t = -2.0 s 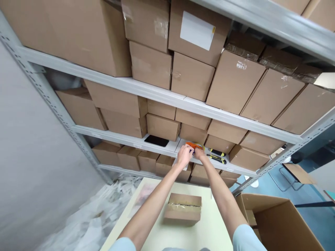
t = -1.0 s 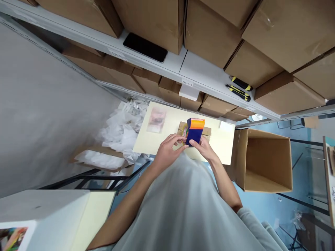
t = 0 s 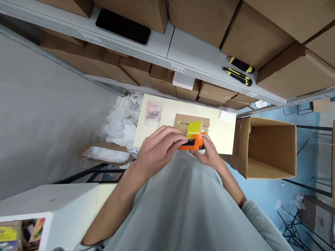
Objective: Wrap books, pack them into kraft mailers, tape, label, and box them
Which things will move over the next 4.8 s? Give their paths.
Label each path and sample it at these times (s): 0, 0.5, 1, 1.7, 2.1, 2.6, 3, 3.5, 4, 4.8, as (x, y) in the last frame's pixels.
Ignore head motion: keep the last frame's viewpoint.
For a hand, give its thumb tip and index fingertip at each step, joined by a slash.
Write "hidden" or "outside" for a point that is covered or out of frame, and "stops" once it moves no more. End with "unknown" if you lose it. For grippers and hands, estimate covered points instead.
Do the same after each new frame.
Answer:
orange and blue tape dispenser: (194, 139) (201, 141) (198, 126) (199, 125) (199, 124) (224, 125) (227, 127) (215, 130) (212, 110) (202, 57)
small brown cardboard box: (191, 123) (191, 123) (191, 123) (191, 123) (193, 124) (194, 124) (194, 124) (193, 126) (191, 126) (184, 126)
left hand: (182, 139)/(187, 141) (158, 132)/(159, 133) (166, 121)/(166, 122) (177, 122)/(170, 113) (190, 133)/(185, 111) (191, 132)/(184, 112) (192, 133)/(186, 112) (191, 133)/(186, 115) (182, 133)/(184, 115) (201, 94)/(204, 70)
right hand: (190, 149)/(191, 142) (200, 150)/(204, 147) (197, 131)/(203, 131) (195, 130)/(202, 129) (196, 130)/(203, 130) (222, 129)/(228, 132) (226, 132)/(232, 133) (217, 135)/(218, 133) unknown

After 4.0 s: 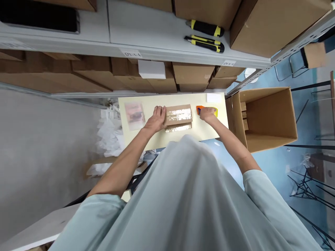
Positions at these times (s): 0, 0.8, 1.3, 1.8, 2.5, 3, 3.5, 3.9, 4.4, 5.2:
orange and blue tape dispenser: (190, 93) (150, 24) (156, 23) stops
small brown cardboard box: (177, 117) (170, 119) (170, 119) (171, 118) (172, 119) (176, 120) (173, 116) (174, 117) (174, 115) (176, 114)
left hand: (168, 126)/(164, 107) (166, 75)/(155, 41) (148, 120)/(142, 114) (163, 115)/(154, 115) (152, 119)/(153, 116) (158, 129)/(160, 127) unknown

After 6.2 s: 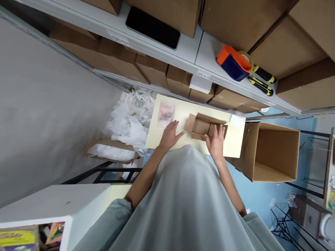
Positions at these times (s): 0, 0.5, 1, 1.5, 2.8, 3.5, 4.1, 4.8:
pink item in translucent wrap: (166, 114) (166, 112) (163, 116) (203, 124) (206, 132) (207, 131) hidden hidden
left hand: (184, 132)/(179, 122) (161, 117)/(159, 114) (161, 119)/(163, 120) (202, 126)/(199, 121) (200, 129)/(204, 129) (202, 144)/(199, 132) (196, 131)/(196, 126) (193, 128)/(193, 128)
right hand: (205, 135)/(213, 126) (168, 118)/(172, 116) (166, 125)/(176, 117) (208, 129)/(207, 124) (213, 132)/(210, 130) (212, 146)/(213, 137) (220, 133)/(218, 126) (219, 132)/(216, 131)

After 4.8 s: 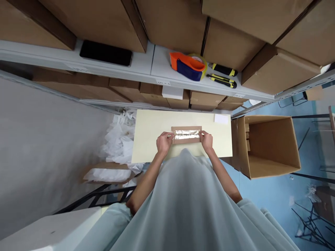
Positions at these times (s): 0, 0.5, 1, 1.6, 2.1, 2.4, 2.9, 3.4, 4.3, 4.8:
orange and blue tape dispenser: (188, 67) (188, 67) (183, 63) (179, 121) (177, 132) (175, 138) (176, 145) (177, 150) (181, 155) (183, 138)
left hand: (172, 135)/(174, 135) (172, 116)/(175, 117) (179, 82)/(184, 82) (167, 131)/(170, 132) (161, 139)/(163, 138) (150, 144)/(150, 132) (149, 158)/(154, 156) (150, 163)/(149, 158) (150, 165)/(155, 165) (165, 136)/(165, 137)
right hand: (200, 134)/(199, 133) (196, 111)/(192, 110) (187, 75)/(189, 67) (174, 131)/(176, 123) (171, 141)/(174, 133) (171, 151)/(176, 141) (179, 155)/(181, 147) (182, 158)/(181, 153) (189, 165)/(190, 156) (182, 143)/(189, 141)

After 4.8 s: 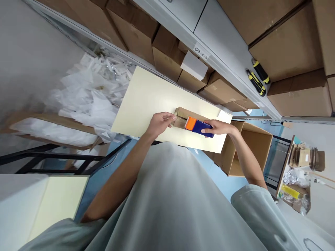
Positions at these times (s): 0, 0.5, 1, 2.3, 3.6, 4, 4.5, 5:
orange and blue tape dispenser: (199, 127) (191, 119) (191, 120) (228, 135) (225, 102) (235, 41) (230, 53) (230, 53)
left hand: (179, 117)/(175, 118) (173, 114)/(171, 116) (175, 122)/(172, 110) (189, 128)/(184, 106) (215, 116)/(230, 99) (227, 85)/(244, 56) (185, 110)/(180, 97) (190, 120)/(181, 119)
right hand: (200, 133)/(203, 132) (190, 123)/(196, 124) (189, 123)/(193, 123) (231, 138)/(229, 140) (226, 112)/(228, 107) (238, 61)/(239, 53) (228, 94)/(237, 83) (201, 126)/(207, 124)

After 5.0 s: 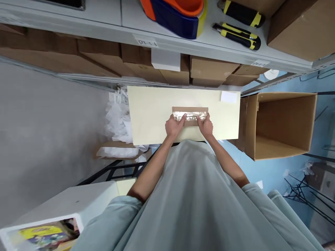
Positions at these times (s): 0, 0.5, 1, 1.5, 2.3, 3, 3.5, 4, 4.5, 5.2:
orange and blue tape dispenser: (174, 14) (174, 14) (174, 14) (174, 14) (174, 1) (188, 114) (199, 141) (206, 148) (210, 148) (215, 151)
small brown cardboard box: (190, 116) (190, 117) (189, 117) (173, 111) (164, 114) stops
left hand: (184, 115)/(178, 117) (186, 115)/(170, 111) (173, 116)/(173, 112) (157, 121)/(158, 119) (120, 96)/(131, 94) (178, 141)/(179, 140) (188, 152)/(184, 147) (195, 163)/(194, 158) (197, 162)/(202, 160) (199, 172)/(206, 168)
right hand: (199, 117)/(207, 112) (196, 114)/(211, 109) (206, 116)/(206, 113) (188, 124)/(189, 120) (170, 23)/outside (185, 123)/(188, 115) (200, 150)/(198, 141) (210, 153)/(208, 149) (215, 149)/(214, 150) (218, 152)/(218, 152)

